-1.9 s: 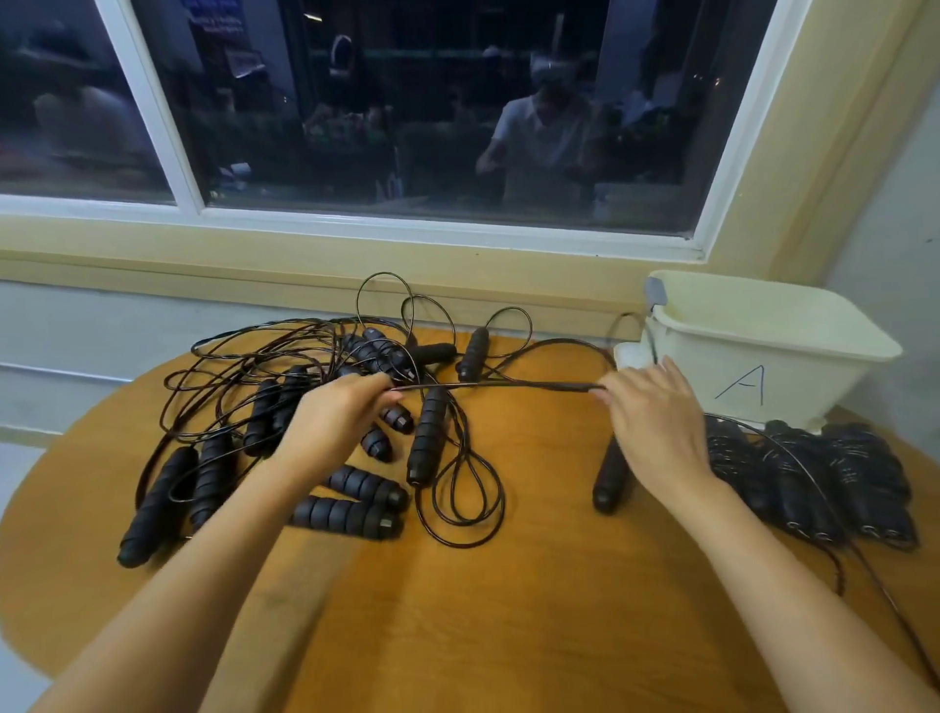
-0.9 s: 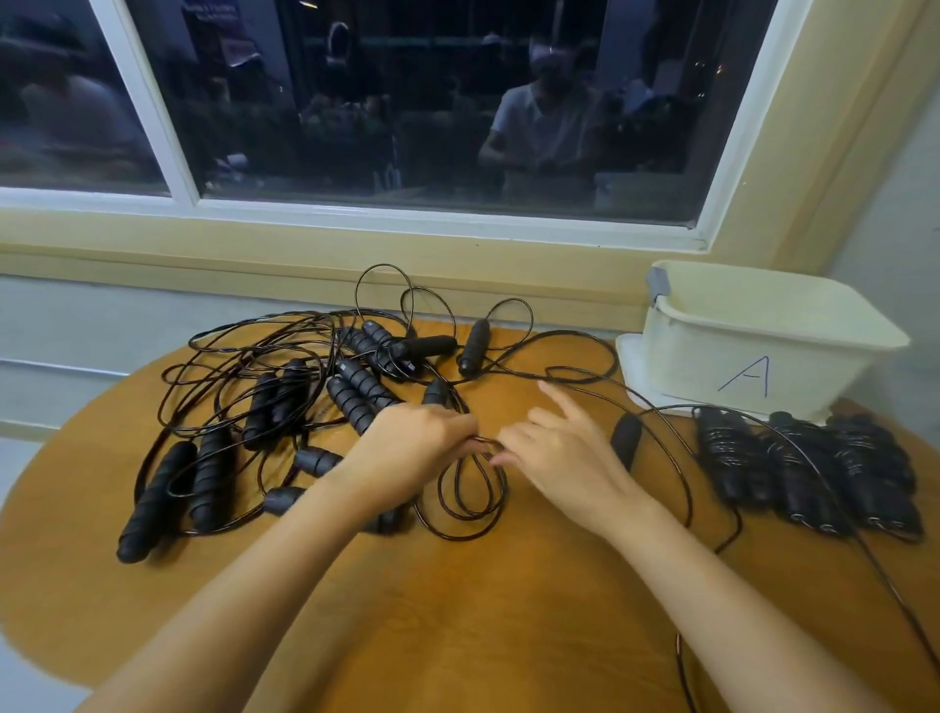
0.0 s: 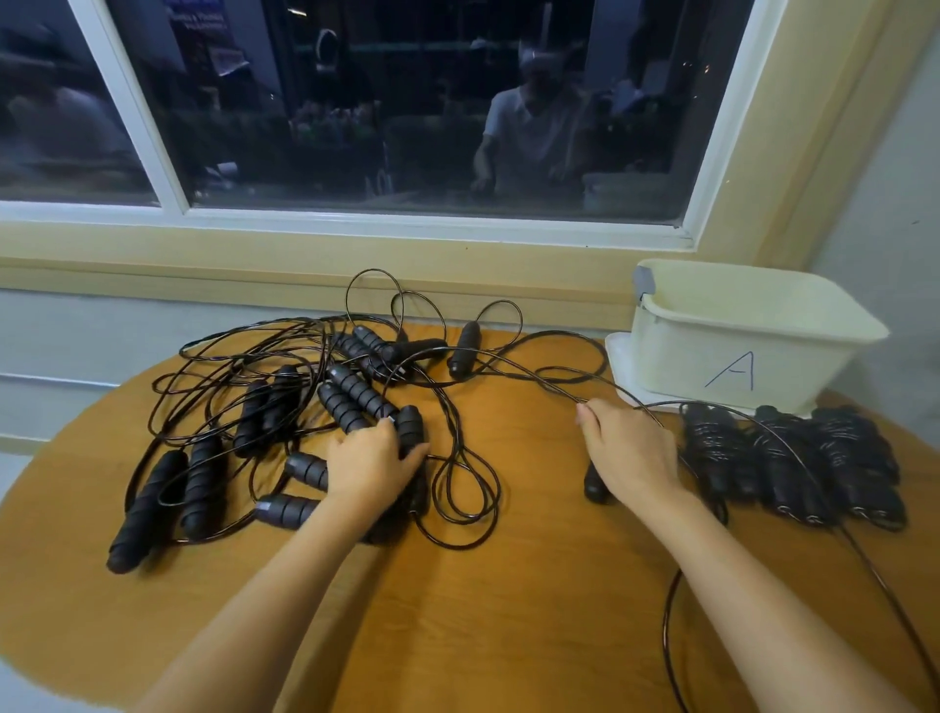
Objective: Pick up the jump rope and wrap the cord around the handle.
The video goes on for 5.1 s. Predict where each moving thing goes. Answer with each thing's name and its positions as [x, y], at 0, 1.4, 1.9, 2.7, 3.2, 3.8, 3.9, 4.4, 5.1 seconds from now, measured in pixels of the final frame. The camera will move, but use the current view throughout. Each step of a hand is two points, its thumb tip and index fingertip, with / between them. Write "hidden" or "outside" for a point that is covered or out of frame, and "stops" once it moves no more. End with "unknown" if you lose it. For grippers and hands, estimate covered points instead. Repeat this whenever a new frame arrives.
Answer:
black jump rope with foam handles: [473, 463] [531, 445] [456, 415] [462, 517] [431, 489] [441, 454] [430, 465] [508, 526] [394, 401]
left hand: [423, 437]/[389, 429] [556, 461]/[533, 418] [486, 407]/[472, 394] [488, 549]/[483, 468] [470, 505]/[491, 452] [461, 478]/[448, 432] [431, 482]/[429, 440] [529, 555]/[506, 504] [432, 439]/[381, 393]
right hand: [584, 399]/[588, 420] [550, 413]/[548, 402] [583, 437]/[533, 374] [562, 521]/[547, 479] [553, 484]/[559, 485] [578, 504]/[582, 498] [595, 479]/[601, 484] [545, 488]/[542, 482] [563, 385]/[565, 384]

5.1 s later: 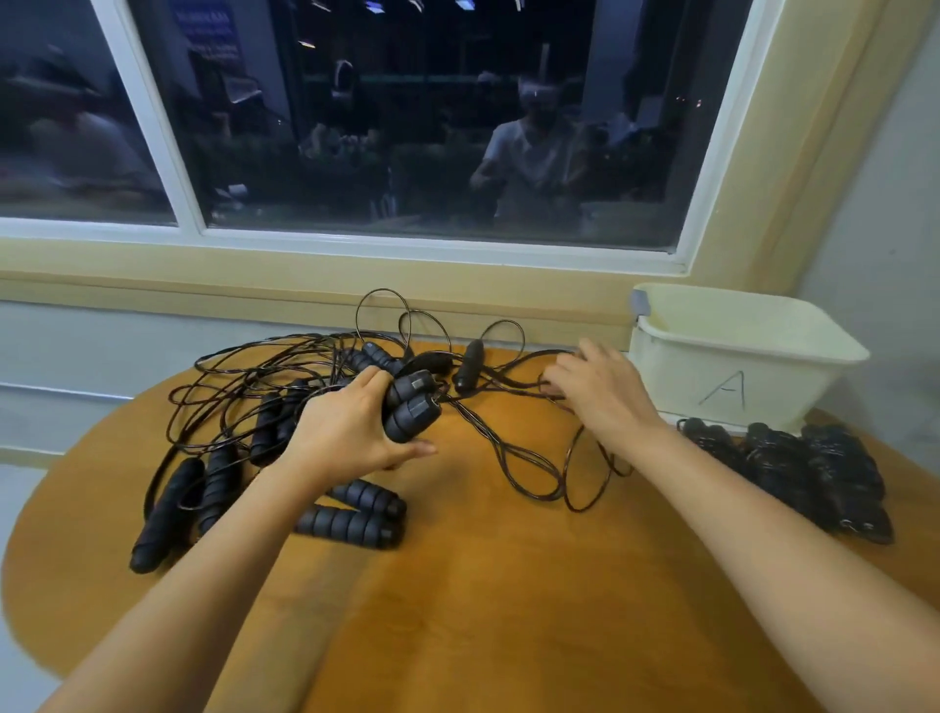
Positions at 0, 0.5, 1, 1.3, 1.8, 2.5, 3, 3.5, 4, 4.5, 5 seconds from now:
black jump rope with foam handles: [404, 409] [444, 451] [524, 576] [524, 607] [504, 605] [506, 606] [481, 560] [488, 547] [515, 520] [517, 525] [514, 529]
left hand: [440, 444]/[391, 402] [469, 497]/[440, 425] [548, 630]/[540, 548] [557, 676]/[564, 574] [518, 667]/[504, 537] [496, 650]/[506, 565] [473, 592]/[475, 520] [476, 582]/[481, 535] [501, 546]/[505, 509] [503, 545]/[504, 505] [525, 577]/[506, 507]
right hand: [561, 397]/[563, 395] [562, 414]/[503, 388] [603, 528]/[577, 498] [598, 581]/[586, 564] [635, 579]/[610, 553] [579, 613]/[562, 552] [593, 568]/[592, 562] [618, 565]/[619, 556] [638, 559]/[647, 554] [516, 608]/[531, 613] [474, 625]/[489, 625]

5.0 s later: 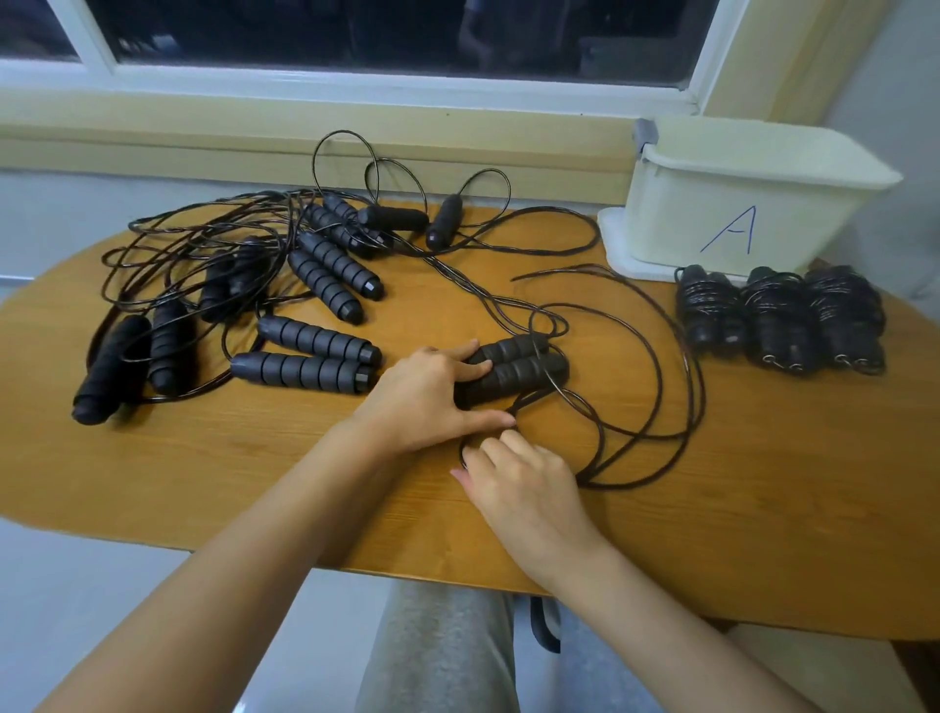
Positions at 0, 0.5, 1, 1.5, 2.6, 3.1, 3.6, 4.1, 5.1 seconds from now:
black jump rope with foam handles: [499, 372] [499, 367] [499, 368] [501, 333] [525, 301] [536, 309] [490, 235] [483, 186] [461, 265]
left hand: [511, 417]/[491, 355] [474, 396]/[492, 355] [476, 395]/[486, 338] [467, 356]/[476, 294] [504, 325]/[494, 246] [562, 332]/[521, 278] [513, 257]/[471, 202] [503, 207]/[470, 140] [497, 303]/[417, 266]
right hand: [457, 460]/[474, 464] [486, 461]/[502, 451] [568, 428]/[561, 426] [583, 384]/[585, 401] [527, 337]/[520, 326] [529, 350]/[525, 334] [550, 379]/[563, 279] [556, 313]/[554, 330] [538, 304]/[520, 315]

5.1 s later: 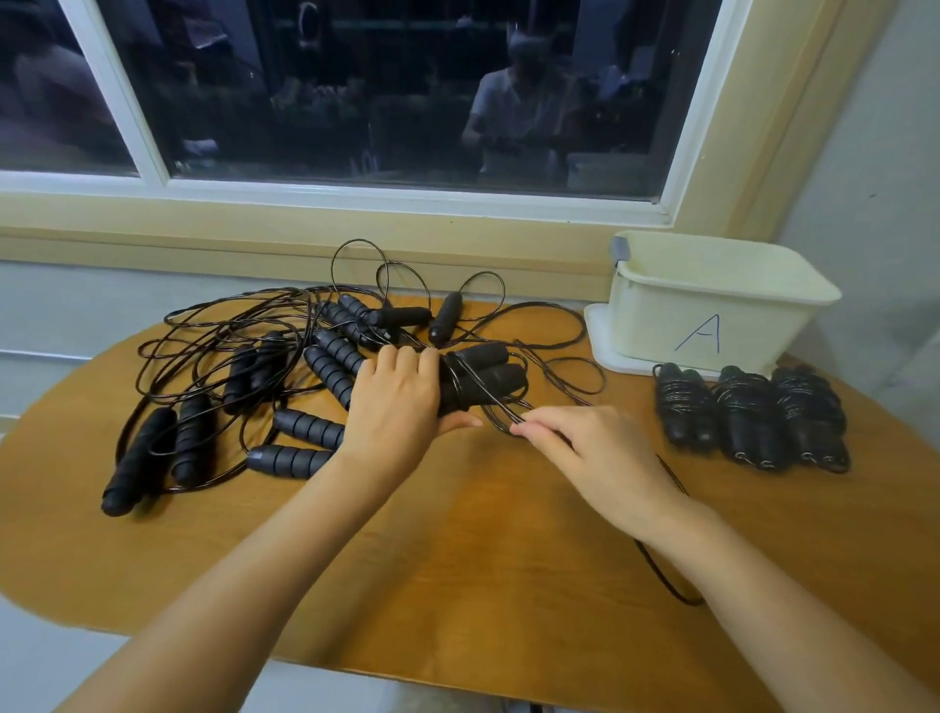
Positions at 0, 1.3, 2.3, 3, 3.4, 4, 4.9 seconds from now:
black jump rope with foam handles: [455, 379] [421, 336] [461, 375] [500, 381] [512, 410] [550, 360] [548, 377]
left hand: [486, 411]/[418, 375] [446, 360]/[407, 313] [489, 414]/[433, 354] [503, 380]/[483, 406] [526, 403]/[479, 431] [562, 419]/[521, 345] [532, 408]/[525, 374]
right hand: [519, 420]/[505, 425] [574, 420]/[580, 454] [517, 377]/[521, 399] [504, 409]/[510, 411] [517, 445]/[499, 348] [546, 367]/[557, 344] [560, 393]/[579, 349]

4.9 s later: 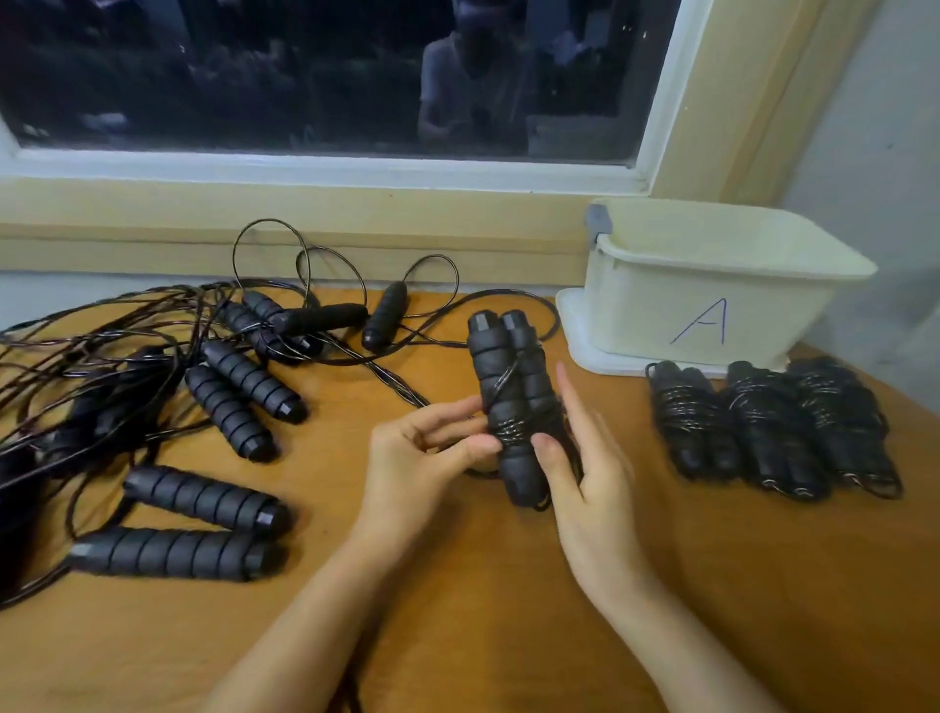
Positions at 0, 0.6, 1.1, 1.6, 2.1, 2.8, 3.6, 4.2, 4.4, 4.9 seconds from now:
black jump rope with foam handles: [517, 406] [508, 429] [528, 435] [536, 424] [521, 446] [531, 440] [524, 436] [548, 420] [547, 424] [517, 436]
left hand: [496, 452]/[485, 401] [517, 468]/[490, 414] [504, 450]/[493, 414] [519, 424]/[511, 391] [518, 450]/[492, 411] [494, 447]/[481, 398] [511, 447]/[477, 383] [513, 453]/[499, 382] [505, 443]/[499, 377] [489, 439]/[487, 396]
right hand: [536, 428]/[559, 361] [493, 487]/[531, 380] [512, 466]/[548, 385] [532, 454]/[556, 379] [525, 460]/[545, 391] [558, 440]/[565, 380] [539, 467]/[543, 396] [534, 467]/[579, 383] [531, 467]/[565, 388] [510, 479]/[538, 398]

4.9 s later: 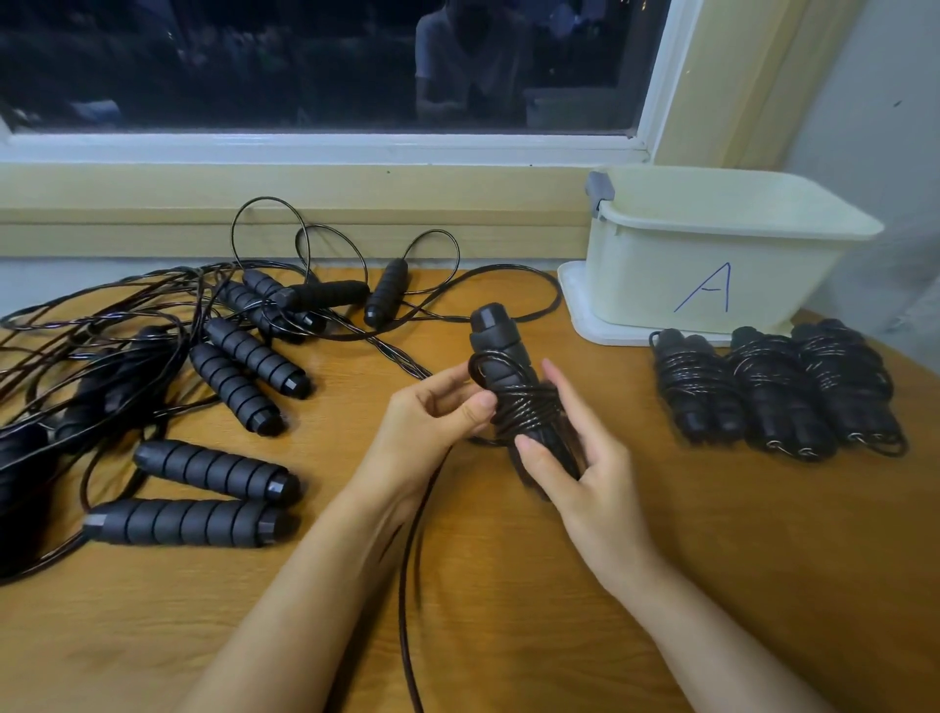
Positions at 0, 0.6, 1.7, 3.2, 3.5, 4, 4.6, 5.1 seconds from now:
left hand: [494, 400]/[491, 360] [507, 406]/[500, 386] [504, 394]/[490, 361] [511, 407]/[477, 335] [520, 414]/[482, 331] [507, 400]/[477, 319] [506, 409]/[474, 317] [504, 391]/[474, 331]
right hand: [515, 438]/[543, 356] [510, 436]/[553, 347] [551, 408]/[567, 343] [511, 434]/[538, 355] [508, 434]/[561, 346] [535, 423]/[556, 347] [548, 407]/[554, 344] [557, 409]/[553, 349]

